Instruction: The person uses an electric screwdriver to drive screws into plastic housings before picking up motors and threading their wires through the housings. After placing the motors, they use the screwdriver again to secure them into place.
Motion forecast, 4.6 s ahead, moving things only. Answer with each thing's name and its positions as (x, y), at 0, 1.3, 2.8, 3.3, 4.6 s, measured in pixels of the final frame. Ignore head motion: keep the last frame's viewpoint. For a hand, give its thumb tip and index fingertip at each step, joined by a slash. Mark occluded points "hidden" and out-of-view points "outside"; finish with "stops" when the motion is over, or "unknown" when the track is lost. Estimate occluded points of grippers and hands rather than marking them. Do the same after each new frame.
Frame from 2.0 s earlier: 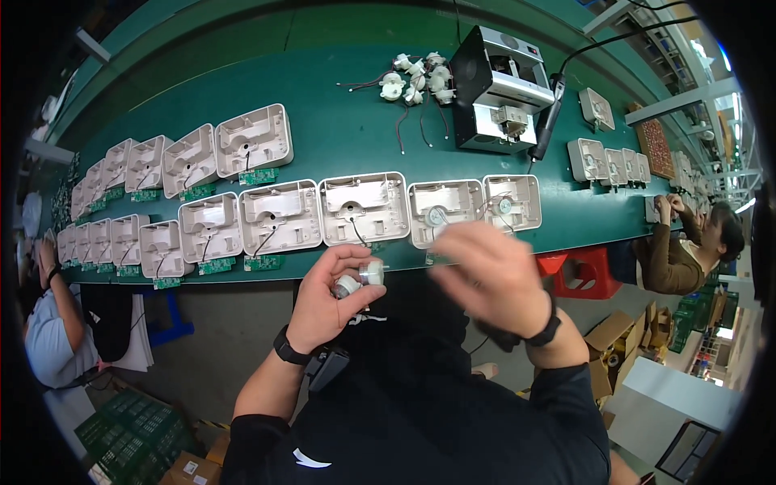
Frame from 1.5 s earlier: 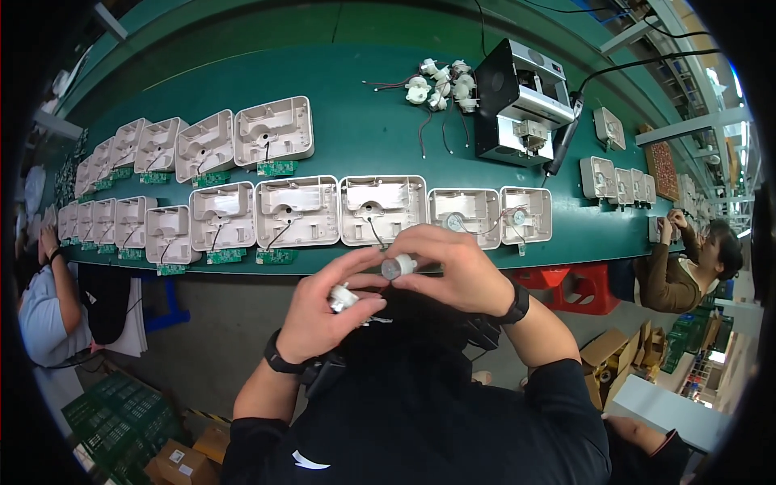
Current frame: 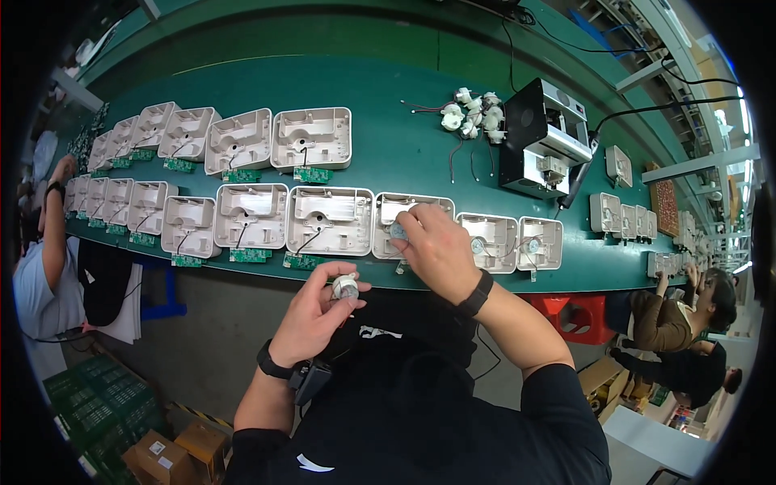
black electric screwdriver: (580, 173) (580, 173) (643, 189) (637, 198) (616, 226)
white plastic housing: (330, 221) (330, 221) (320, 221) (344, 223) (345, 211)
small white wired motor: (346, 287) (320, 246) (306, 224) (329, 227) (330, 215)
left hand: (355, 302)/(354, 269) (323, 259)/(321, 235) (306, 238)/(314, 212) (323, 242)/(332, 216) (324, 230)/(332, 204)
right hand: (401, 243)/(403, 224) (426, 305)/(422, 285) (649, 164)/(648, 161) (635, 173)/(633, 171) (614, 206)/(614, 206)

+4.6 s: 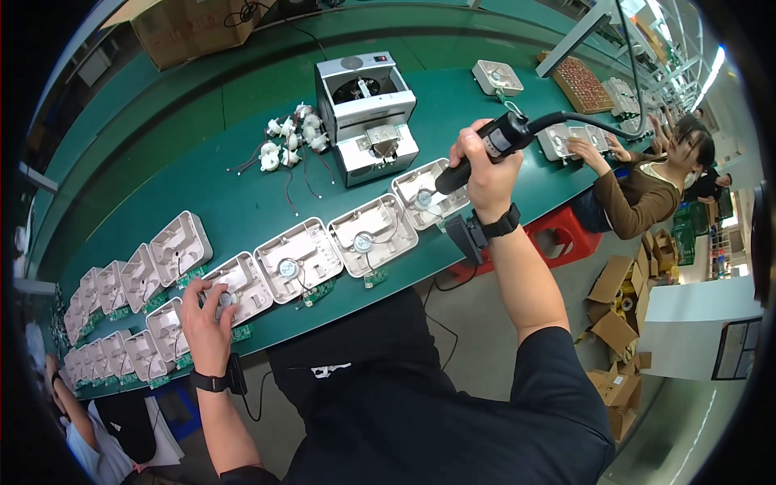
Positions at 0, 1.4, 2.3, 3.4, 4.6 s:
black electric screwdriver: (483, 152) (468, 182) (442, 169) (400, 235) (365, 246)
white plastic housing: (430, 194) (430, 194) (430, 215) hidden (433, 219)
white plastic housing: (373, 234) (373, 234) (364, 252) (321, 273) (321, 273)
white plastic housing: (298, 259) (298, 259) (294, 270) (270, 282) (270, 282)
small white wired motor: (287, 267) (287, 267) (283, 278) (259, 290) (259, 290)
left hand: (228, 312)/(219, 290) (227, 314)/(220, 294) (232, 306)/(225, 287) (236, 301)/(228, 281) (238, 299)/(230, 279)
right hand: (466, 131)/(469, 131) (444, 163)/(453, 156) (403, 141)/(407, 134) (380, 209)/(392, 200) (348, 222)/(357, 210)

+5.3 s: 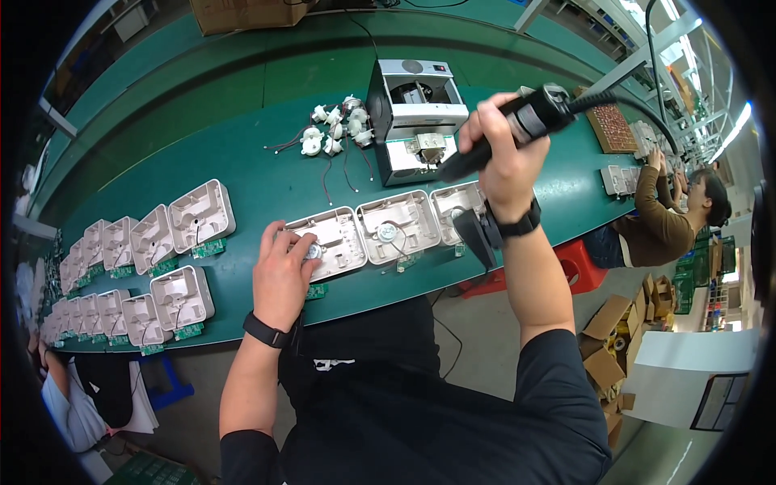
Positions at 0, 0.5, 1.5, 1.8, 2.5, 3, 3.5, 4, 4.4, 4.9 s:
black electric screwdriver: (507, 133) (464, 191) (486, 174) (459, 191) (449, 93) (405, 194) (455, 140) (442, 129) (395, 189) (379, 182)
white plastic housing: (325, 244) (328, 242) (353, 234) (350, 232) (342, 233) (342, 230) (353, 227) (363, 223) (359, 228) (369, 227)
small white wired motor: (387, 232) (387, 232) (387, 232) (387, 232) (387, 232) (387, 232) (387, 232) (387, 232) (410, 224) (435, 215)
small white wired motor: (313, 251) (316, 250) (343, 244) (341, 244) (343, 243) (345, 241) (352, 236) (362, 232) stops
left hand: (311, 263)/(311, 238) (314, 263)/(313, 238) (341, 255)/(341, 233) (339, 255)/(340, 233) (339, 256)/(340, 232) (345, 254)/(343, 230) (351, 251)/(349, 227) (362, 244)/(340, 191) (366, 238)/(336, 184) (367, 234)/(343, 181)
right hand: (479, 105)/(483, 108) (434, 178)/(442, 171) (454, 160)/(458, 152) (425, 182)/(434, 173) (425, 73)/(428, 71) (359, 192)/(372, 177) (414, 128)/(423, 118) (410, 108)/(418, 102) (340, 195)/(351, 173) (338, 186)/(349, 166)

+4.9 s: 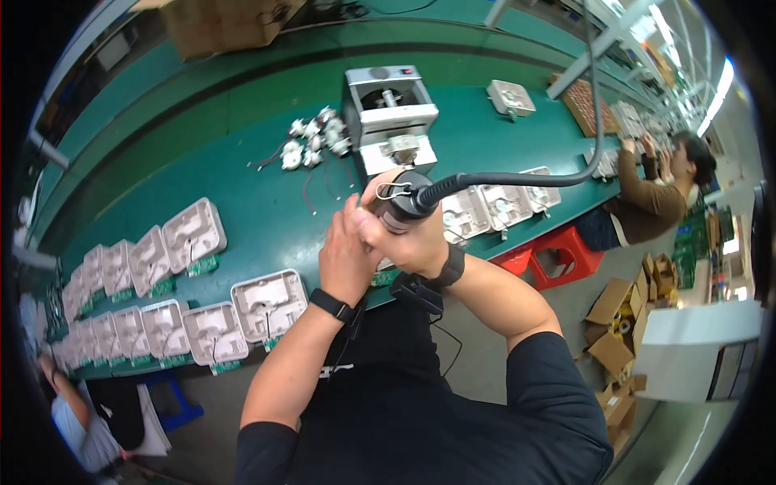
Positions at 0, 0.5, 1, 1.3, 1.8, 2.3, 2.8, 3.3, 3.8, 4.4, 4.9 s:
black electric screwdriver: (400, 204) (601, 176) (597, 147) (606, 98) (602, 86) (473, 112) (462, 139) stops
white plastic housing: (540, 189) (555, 193) (577, 154) (581, 136) (580, 139) stops
white plastic housing: (503, 201) (535, 212) (567, 169) (571, 147) stops
white plastic housing: (462, 215) (476, 222) (524, 183) (541, 157) (545, 150) stops
white plastic housing: (390, 242) (395, 239) (461, 205) (498, 173) (519, 157) stops
white plastic housing: (269, 304) (269, 304) (269, 304) (269, 304) (269, 304) (269, 304) (269, 304) (303, 294) (395, 241) (446, 220) (446, 220)
white plastic housing: (216, 333) (216, 333) (216, 333) (216, 333) (216, 333) (216, 333) (216, 333) (237, 334) (329, 283) (382, 252) (382, 252)
white plastic housing: (166, 327) (166, 327) (166, 327) (166, 327) (166, 327) (166, 327) (166, 327) (179, 347) (267, 312) (317, 277) (317, 277)
white plastic housing: (131, 332) (131, 332) (131, 332) (131, 332) (131, 332) (131, 332) (142, 331) (145, 335) (205, 324) (254, 298) (254, 298)
small white wired motor: (457, 229) (471, 227) (530, 185) (547, 157) hidden hidden hidden hidden hidden hidden hidden
small white wired motor: (379, 244) (379, 244) (439, 217) (484, 181) hidden hidden hidden hidden hidden hidden hidden
left hand: (384, 245)/(360, 197) (379, 264)/(343, 226) (443, 236)/(403, 214) (489, 197)/(453, 181) (508, 203)/(480, 174) (192, 350)/(172, 340) (162, 334)/(158, 333) (169, 338)/(165, 338) (238, 327)/(231, 328) (283, 264)/(268, 256) (329, 171)/(321, 146)
right hand: (365, 212)/(376, 195) (577, 155)/(581, 159) (580, 134)/(583, 140) (590, 90)/(596, 96) (581, 54)/(582, 67) (466, 97)/(467, 95) (491, 120)/(495, 108) (282, 344)/(266, 328) (378, 291)/(367, 282) (425, 278)/(426, 259) (445, 317)/(447, 309)

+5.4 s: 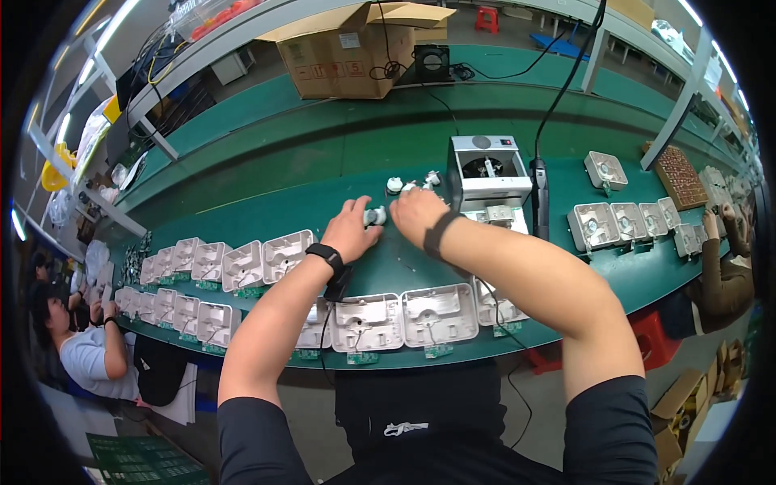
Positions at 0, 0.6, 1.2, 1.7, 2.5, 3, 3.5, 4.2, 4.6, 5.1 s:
small white wired motor: hidden hidden (354, 204) (403, 324) (430, 385) (501, 306) (495, 297) stops
small white wired motor: (376, 216) (372, 217) (345, 219) (378, 320) (414, 393) (431, 413) (419, 415) (417, 387) (416, 383) (406, 390)
small white wired motor: hidden hidden (344, 251) (374, 347) (406, 401) (425, 396) (420, 396) (410, 406) (410, 408) (412, 413)
small white wired motor: hidden hidden (337, 233) (390, 327) (405, 385) (414, 418) (404, 415) (394, 411) (388, 409) (386, 407)
left hand: (378, 233)/(373, 205) (376, 228)/(373, 206) (325, 221)/(340, 208) (353, 308)/(381, 298) (437, 402)/(438, 376) (431, 401)/(446, 385) (415, 395)/(438, 379) (425, 408)/(426, 353) (411, 407)/(421, 372) (407, 404)/(417, 379)
right hand: (402, 215)/(406, 213) (416, 175)/(407, 161) (361, 201)/(358, 194) (406, 348)/(392, 305) (442, 398)/(441, 376) (513, 315)/(516, 297) (510, 308)/(500, 294) (426, 396)/(420, 382) (425, 393)/(419, 369) (426, 402)/(424, 386)

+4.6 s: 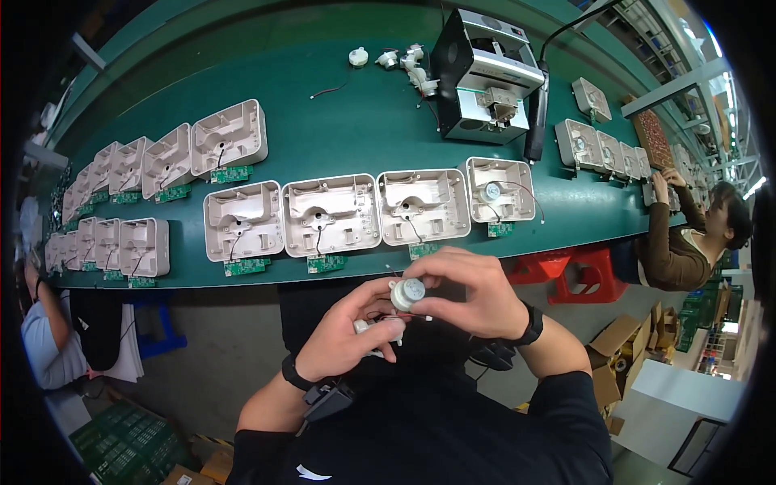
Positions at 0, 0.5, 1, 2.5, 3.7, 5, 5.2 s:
small white wired motor: (409, 292) (391, 303) (390, 298) (407, 209) stops
small white wired motor: (390, 325) (395, 332) (396, 336) (369, 307) (316, 288) (304, 230) (302, 224)
small white wired motor: (363, 327) (361, 326) (368, 338) (344, 330) hidden (280, 306) (293, 307)
left hand: (393, 324)/(400, 277) (391, 320)/(395, 287) (386, 311)/(399, 286) (351, 292)/(366, 269) (321, 298)/(295, 280) (292, 322)/(267, 273) (306, 320)/(278, 272)
right hand: (418, 305)/(410, 273) (416, 317)/(414, 296) (413, 314)/(413, 301) (402, 293)/(389, 262) (322, 303)/(320, 268) (297, 253)/(303, 231) (287, 279)/(290, 267)

